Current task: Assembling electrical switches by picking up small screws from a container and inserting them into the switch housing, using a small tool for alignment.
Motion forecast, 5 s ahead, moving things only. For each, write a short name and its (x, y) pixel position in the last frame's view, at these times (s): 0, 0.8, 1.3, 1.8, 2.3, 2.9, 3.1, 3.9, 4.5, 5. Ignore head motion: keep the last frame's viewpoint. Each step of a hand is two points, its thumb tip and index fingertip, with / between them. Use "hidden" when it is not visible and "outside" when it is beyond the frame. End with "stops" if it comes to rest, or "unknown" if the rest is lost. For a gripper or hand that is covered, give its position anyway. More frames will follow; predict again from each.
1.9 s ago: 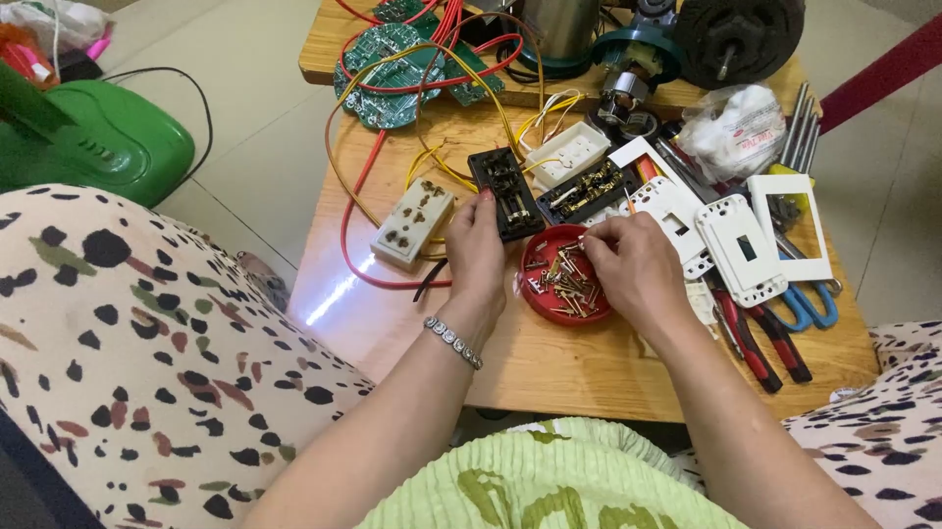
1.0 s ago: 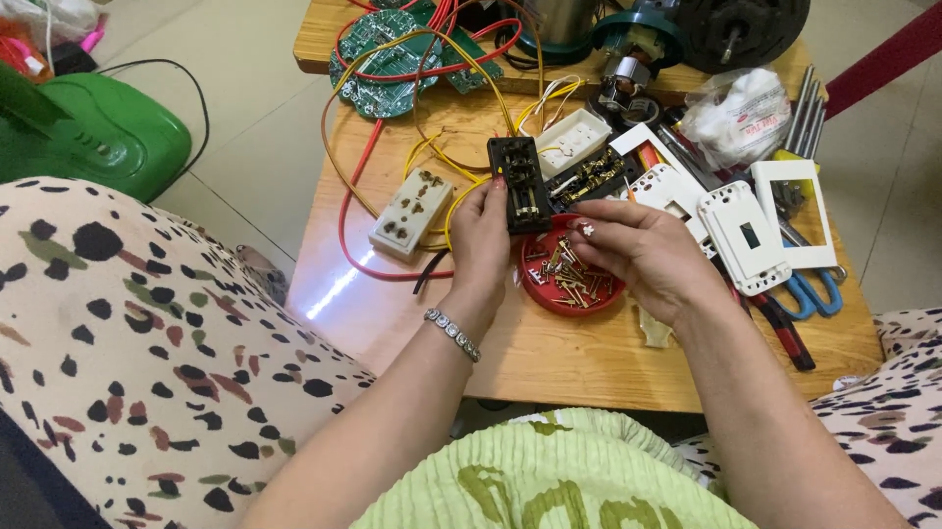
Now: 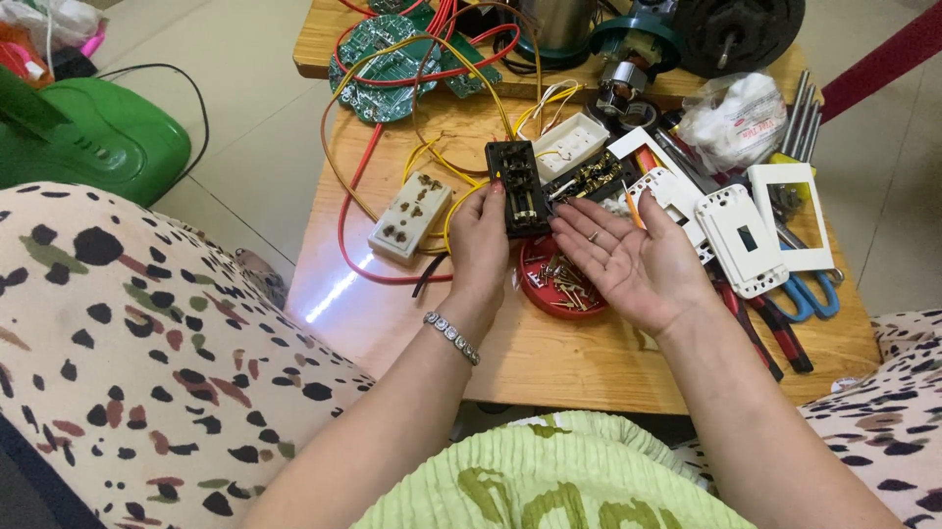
right hand: (651, 190)/(582, 198) (608, 224)/(593, 201) (611, 219)/(594, 199) (598, 237)/(589, 207) (593, 269)/(594, 260) (589, 261)/(589, 253) (583, 274)/(581, 261) (592, 262)/(588, 258) (594, 273)/(587, 259) (584, 292)/(585, 263)

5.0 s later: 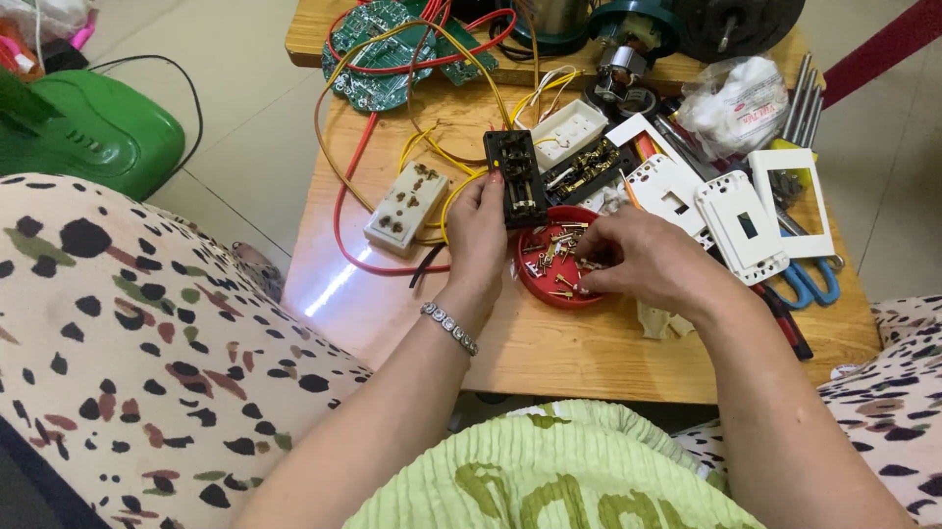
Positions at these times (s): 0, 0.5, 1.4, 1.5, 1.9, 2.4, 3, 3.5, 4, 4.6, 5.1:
right hand: (581, 285)/(582, 256) (599, 273)/(585, 248) (614, 268)/(615, 227) (618, 271)/(617, 228) (614, 266)/(614, 227) (604, 271)/(608, 230) (619, 250)/(617, 221) (596, 247)/(610, 222) (597, 241)/(612, 218) stops

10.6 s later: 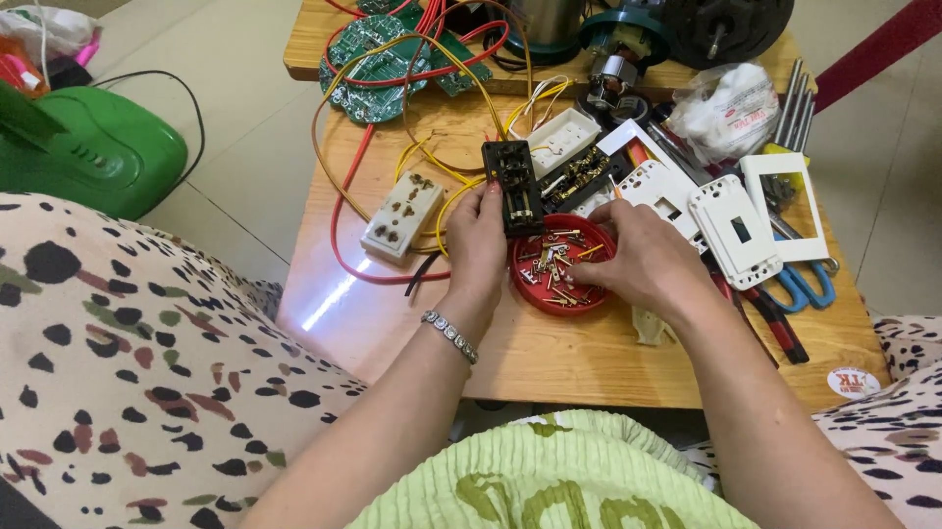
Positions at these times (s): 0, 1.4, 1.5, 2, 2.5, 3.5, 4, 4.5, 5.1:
right hand: (574, 273)/(598, 224) (556, 263)/(597, 229) (556, 266)/(598, 227) (551, 270)/(601, 227) (551, 260)/(598, 227) (552, 252)/(600, 227) (580, 259)/(604, 231) (600, 255)/(580, 241) (614, 257)/(596, 237)

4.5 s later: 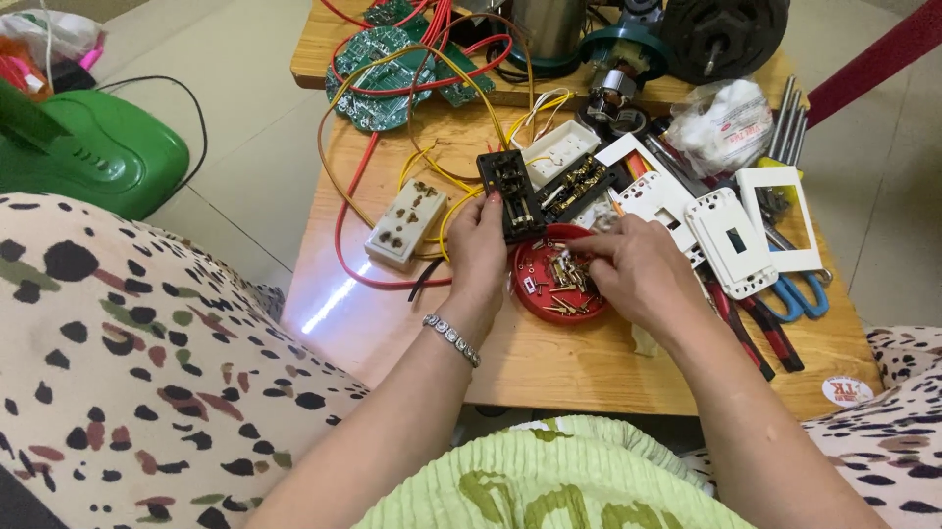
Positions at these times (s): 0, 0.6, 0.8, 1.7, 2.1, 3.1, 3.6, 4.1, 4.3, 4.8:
right hand: (598, 260)/(579, 246) (612, 262)/(594, 243) (612, 267)/(587, 258) (620, 265)/(598, 257) (624, 254)/(593, 252) (622, 266)/(587, 273) (615, 269)/(576, 272) (621, 270)/(591, 282) (617, 278)/(584, 291) (579, 273)/(573, 267)

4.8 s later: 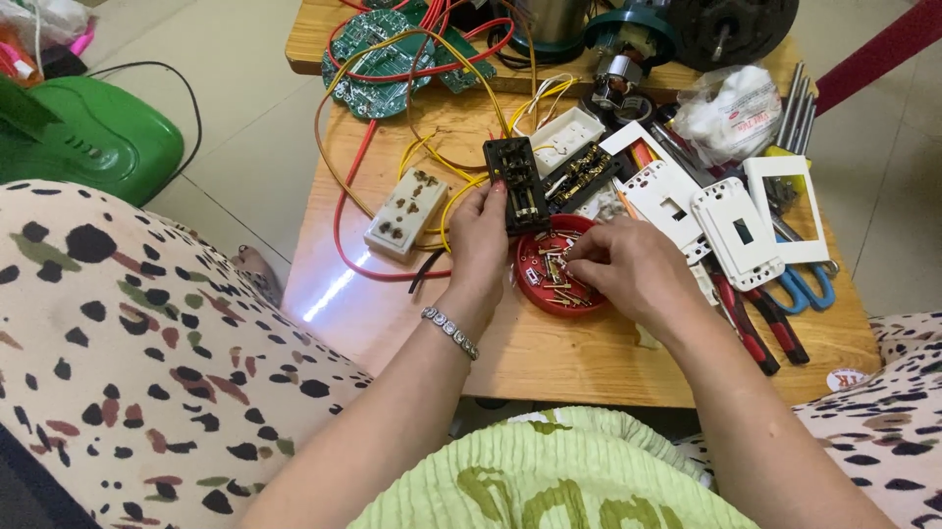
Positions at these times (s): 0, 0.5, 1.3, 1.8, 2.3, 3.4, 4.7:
black switch housing: (517, 185) (523, 185) (573, 230) (578, 239) (573, 237) (588, 231) (588, 236)
small silver terminal screw: hidden (578, 243) (592, 202) (588, 204) hidden (612, 206) (611, 212)
left hand: (500, 183)/(501, 181) (506, 185)/(501, 171) (571, 216)/(571, 193) (576, 213)/(573, 197) (592, 212)/(577, 199) (575, 202)/(573, 187) (570, 213)/(568, 185)
right hand: (579, 268)/(573, 262) (593, 249)/(589, 246) (606, 210)/(605, 203) (611, 207)/(604, 203) (605, 215)/(600, 210) (609, 208)/(612, 204) (610, 212)/(612, 206)

